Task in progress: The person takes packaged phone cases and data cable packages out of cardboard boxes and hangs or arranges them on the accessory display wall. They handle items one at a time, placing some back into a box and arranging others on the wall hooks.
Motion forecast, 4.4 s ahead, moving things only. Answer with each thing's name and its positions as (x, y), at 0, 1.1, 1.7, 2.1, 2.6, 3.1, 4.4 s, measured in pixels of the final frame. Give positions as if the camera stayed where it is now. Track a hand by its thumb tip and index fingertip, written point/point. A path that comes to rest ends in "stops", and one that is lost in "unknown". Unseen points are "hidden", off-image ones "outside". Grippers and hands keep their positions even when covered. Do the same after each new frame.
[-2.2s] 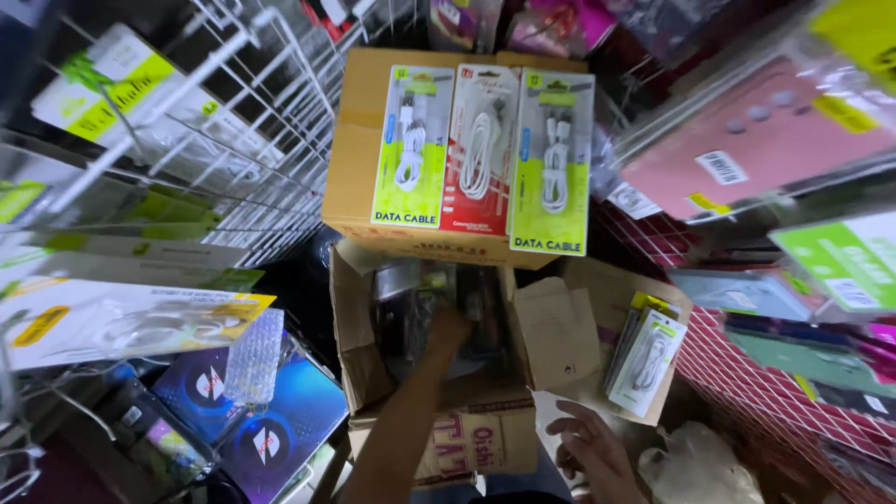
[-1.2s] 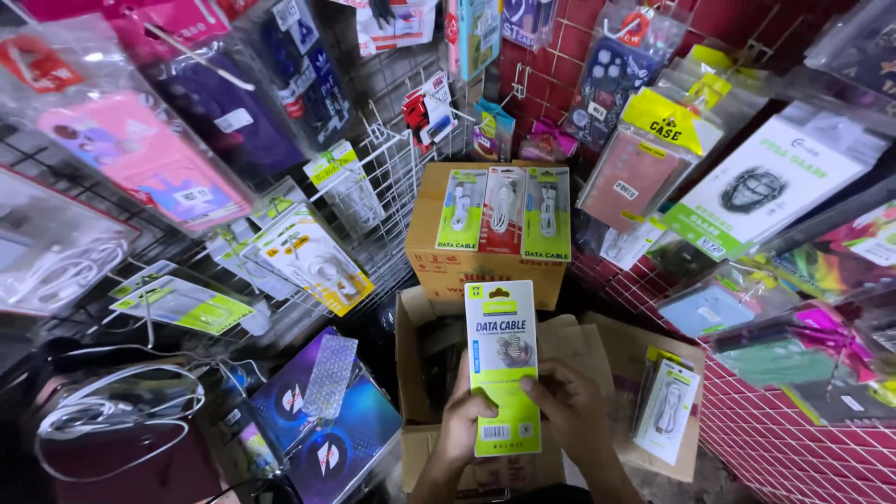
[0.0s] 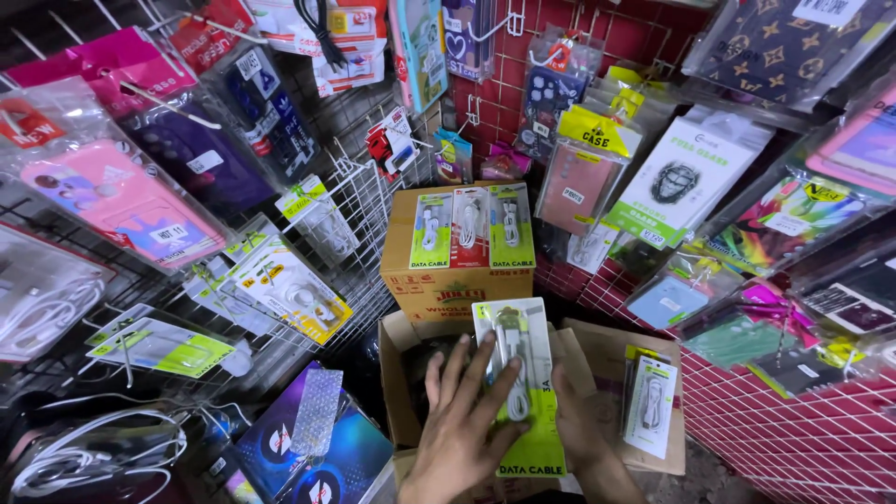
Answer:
green data cable package card: (518, 389) (507, 374) (540, 364) (512, 395) (507, 405) (512, 384) (410, 252)
white cable in clear blister: (514, 371) (445, 348) (410, 335) (442, 365) (504, 395) (511, 382) (410, 242)
left hand: (523, 430)/(515, 364) (458, 353)/(459, 341) (373, 307)/(385, 305) (414, 330)/(425, 328) (501, 358)/(484, 340) (503, 422)/(492, 390) (412, 265)/(408, 261)
right hand: (564, 366)/(516, 361) (505, 414)/(512, 373) (534, 402)/(555, 351) (546, 371)/(490, 391) (519, 396)/(499, 385) (514, 390)/(514, 368) (546, 367)/(539, 354)

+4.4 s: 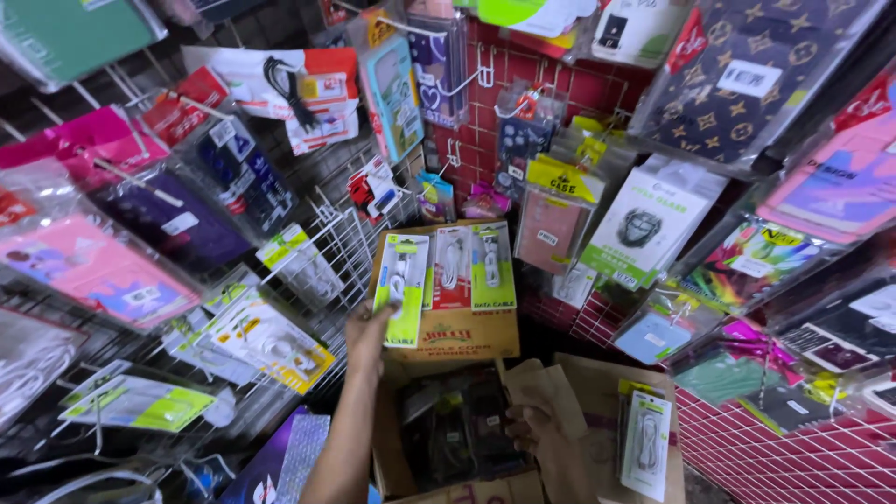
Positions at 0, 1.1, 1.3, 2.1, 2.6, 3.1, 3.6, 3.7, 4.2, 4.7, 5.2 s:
green data cable package card: (400, 290) (411, 275) stops
black-rimmed phone case: hidden hidden hidden hidden hidden hidden hidden hidden (448, 456) (465, 424) (482, 417)
clear sleeve with pink header: hidden hidden hidden hidden hidden hidden hidden hidden (450, 441) (467, 402) (486, 397)
left hand: (395, 308)/(392, 303) (406, 280)/(387, 297) (408, 278)/(387, 295) (470, 417)/(462, 424) (448, 430)/(432, 422) (438, 426)/(419, 409) (439, 428)/(428, 420) (433, 433)/(427, 424) (441, 471)/(440, 444) (447, 480)/(416, 427) (460, 503)/(454, 484)
right hand: (533, 407)/(527, 392) (562, 409)/(556, 396) (558, 410)/(552, 396) (549, 422)/(541, 412) (559, 451)/(551, 449) (573, 459)/(566, 456) (560, 458)/(554, 454) (549, 456)/(544, 451) (467, 453)/(466, 434) (483, 426)/(480, 398) (497, 422)/(497, 396)

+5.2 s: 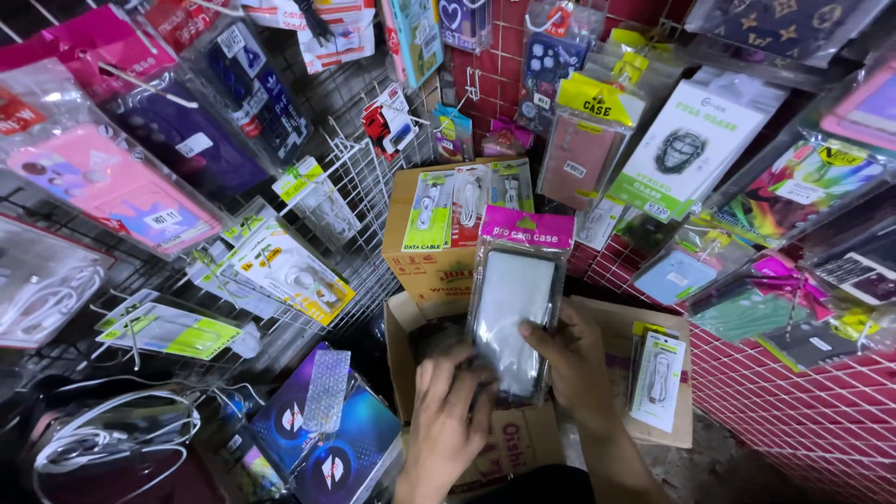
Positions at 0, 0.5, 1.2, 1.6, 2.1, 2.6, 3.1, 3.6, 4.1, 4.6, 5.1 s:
black-rimmed phone case: (512, 319) (551, 308) (542, 323) (531, 347) (516, 381) (494, 322) (556, 327) (581, 358) (568, 370) (565, 364) (551, 340)
clear sleeve with pink header: (517, 302) (553, 300) (555, 305) (576, 289) (597, 289) (558, 310) (561, 315) (582, 348) (569, 363) (567, 357) (551, 332)
left hand: (491, 390)/(486, 373) (505, 416)/(515, 396) (489, 375)/(491, 364) (487, 395)/(486, 391) (464, 412)/(464, 403) (454, 368)/(446, 344) (514, 361)/(496, 316) (549, 364)/(544, 342) (545, 378)/(534, 362) (540, 370)/(533, 363) (454, 371)/(446, 371)
right hand: (526, 324)/(527, 304) (568, 309)/(555, 295) (568, 321)/(534, 278) (589, 302)/(554, 273) (622, 297)/(600, 279) (588, 311)/(556, 308) (556, 327)/(546, 313) (583, 363)/(594, 327) (573, 382)/(593, 359) (577, 377)/(594, 363) (632, 428)/(635, 412)

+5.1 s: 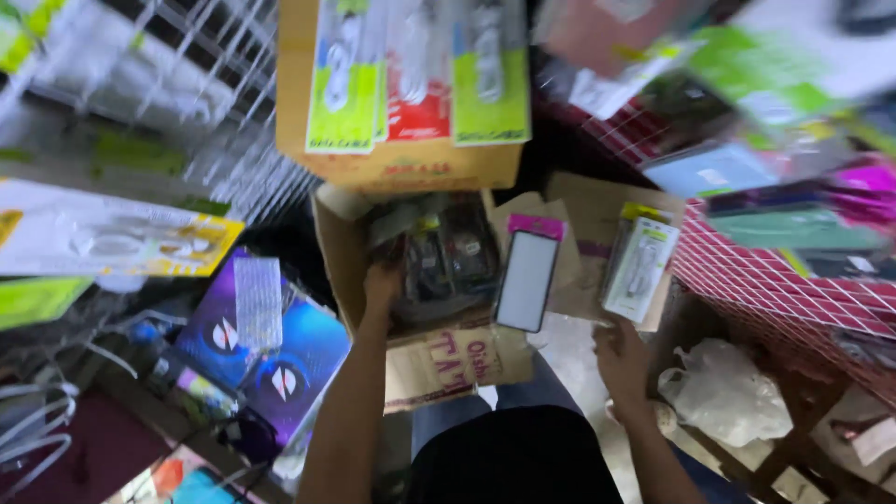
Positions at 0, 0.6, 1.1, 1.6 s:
left hand: (403, 261)/(394, 260) (406, 193)/(384, 178) (396, 224)/(394, 206) (361, 293)/(358, 271)
right hand: (599, 333)/(603, 314) (613, 401)/(612, 392) (608, 370)/(610, 357) (480, 318)/(470, 284)

